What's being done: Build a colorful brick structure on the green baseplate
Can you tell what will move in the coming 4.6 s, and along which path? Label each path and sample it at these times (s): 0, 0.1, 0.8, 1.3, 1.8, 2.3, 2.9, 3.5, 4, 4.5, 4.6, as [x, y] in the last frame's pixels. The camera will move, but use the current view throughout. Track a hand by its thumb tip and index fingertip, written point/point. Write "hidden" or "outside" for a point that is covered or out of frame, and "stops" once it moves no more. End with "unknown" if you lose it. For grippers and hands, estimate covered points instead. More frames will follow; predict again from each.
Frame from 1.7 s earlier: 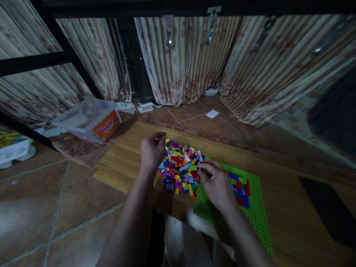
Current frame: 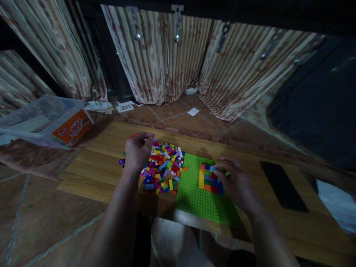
left hand: [152, 138]/[154, 136] [153, 138]/[155, 137] [160, 140]/[162, 141] [160, 141]/[162, 140] [161, 141]/[162, 141] [162, 142]/[165, 142] [162, 142]/[165, 143] [163, 143]/[166, 142] stops
right hand: [214, 170]/[212, 170] [221, 172]/[218, 172] [222, 174]/[220, 174] [221, 175]/[219, 174] [225, 172]/[222, 169] [221, 174]/[219, 166] [219, 173]/[218, 167] [219, 173]/[218, 168] [216, 172]/[217, 169] [221, 167]/[221, 166] [220, 165]/[219, 164]

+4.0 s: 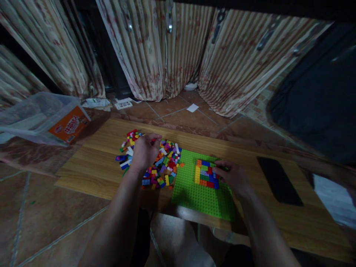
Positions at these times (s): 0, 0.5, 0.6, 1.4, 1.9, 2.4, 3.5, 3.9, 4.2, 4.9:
small red brick: hidden hidden hidden [172, 166] [171, 167] [193, 159] [203, 160] [198, 164] [199, 166] [198, 170]
left hand: [159, 140]/[163, 140] [161, 140]/[164, 139] [160, 140]/[165, 139] [159, 140]/[163, 140] [162, 141]/[165, 141] [166, 143]/[169, 143] [192, 162]/[197, 155] [195, 169]/[201, 161] [197, 170]/[200, 168] [199, 175]/[194, 174]
right hand: [212, 168]/[214, 165] [216, 163]/[217, 162] [215, 161]/[215, 160] [173, 169]/[169, 161] [170, 169]/[167, 167] [193, 162]/[189, 157] [206, 161]/[202, 157] [201, 165]/[198, 161] [205, 162]/[202, 160] [208, 161]/[205, 160]

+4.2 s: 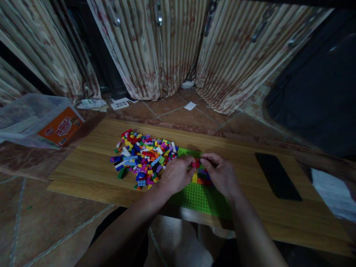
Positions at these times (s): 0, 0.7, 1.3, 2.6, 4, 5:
left hand: [195, 168]/[197, 166] [196, 173]/[192, 173] stops

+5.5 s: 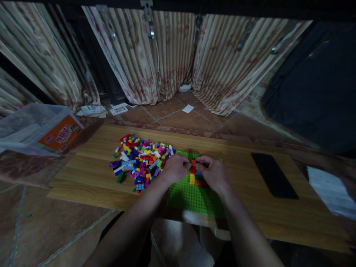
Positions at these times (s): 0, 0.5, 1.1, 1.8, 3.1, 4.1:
small lime green brick: hidden hidden hidden hidden [180, 160] [213, 173]
left hand: [188, 164]/[190, 170] [187, 164]/[192, 169] [187, 163]/[190, 170] [191, 161]/[195, 159] [160, 140]/[162, 141] [177, 148]/[179, 149]
right hand: [197, 164]/[194, 162] [197, 165]/[194, 162] [201, 161]/[197, 160] [202, 157]/[199, 154] [182, 164]/[181, 158] [214, 175]/[214, 171]

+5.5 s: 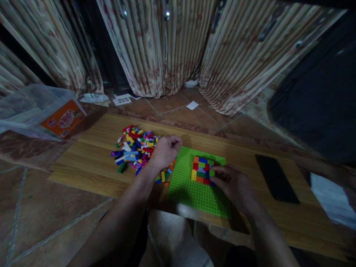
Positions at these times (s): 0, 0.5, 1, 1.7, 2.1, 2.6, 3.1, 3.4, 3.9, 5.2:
long light blue brick: [156, 158] [156, 158] [156, 158] [156, 158] [156, 158] [156, 158] [156, 158] [156, 158] [163, 153] [198, 172]
left hand: [181, 144]/[184, 144] [181, 144]/[184, 145] [181, 144]/[184, 145] [171, 136]/[172, 136] [142, 124]/[144, 125] [139, 131]/[140, 132] [139, 130]/[140, 130] [141, 131]/[142, 130] [155, 135]/[155, 134] [191, 169]/[194, 172]
right hand: [212, 176]/[211, 171] [213, 173]/[214, 167] [212, 169]/[216, 173] [215, 167]/[220, 179] [186, 171]/[185, 172] [167, 164]/[159, 157] [160, 160]/[153, 158] [158, 159]/[153, 159] [166, 157]/[160, 152] [202, 173]/[199, 175]

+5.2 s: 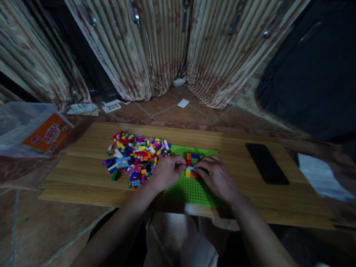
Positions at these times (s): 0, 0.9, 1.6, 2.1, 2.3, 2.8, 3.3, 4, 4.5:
left hand: [184, 167]/[187, 169] [186, 163]/[188, 166] [189, 164]/[188, 166] [176, 146]/[176, 153] [154, 133]/[157, 139] [125, 125]/[131, 130] [112, 127]/[118, 130] [107, 128]/[112, 130] [108, 128]/[112, 130]
right hand: [195, 169]/[193, 171] [195, 168]/[193, 171] [200, 163]/[199, 160] [205, 151]/[202, 153] [194, 154]/[191, 155] [167, 164]/[164, 163] [152, 188]/[148, 176] [141, 184]/[136, 182] [138, 186]/[136, 183]

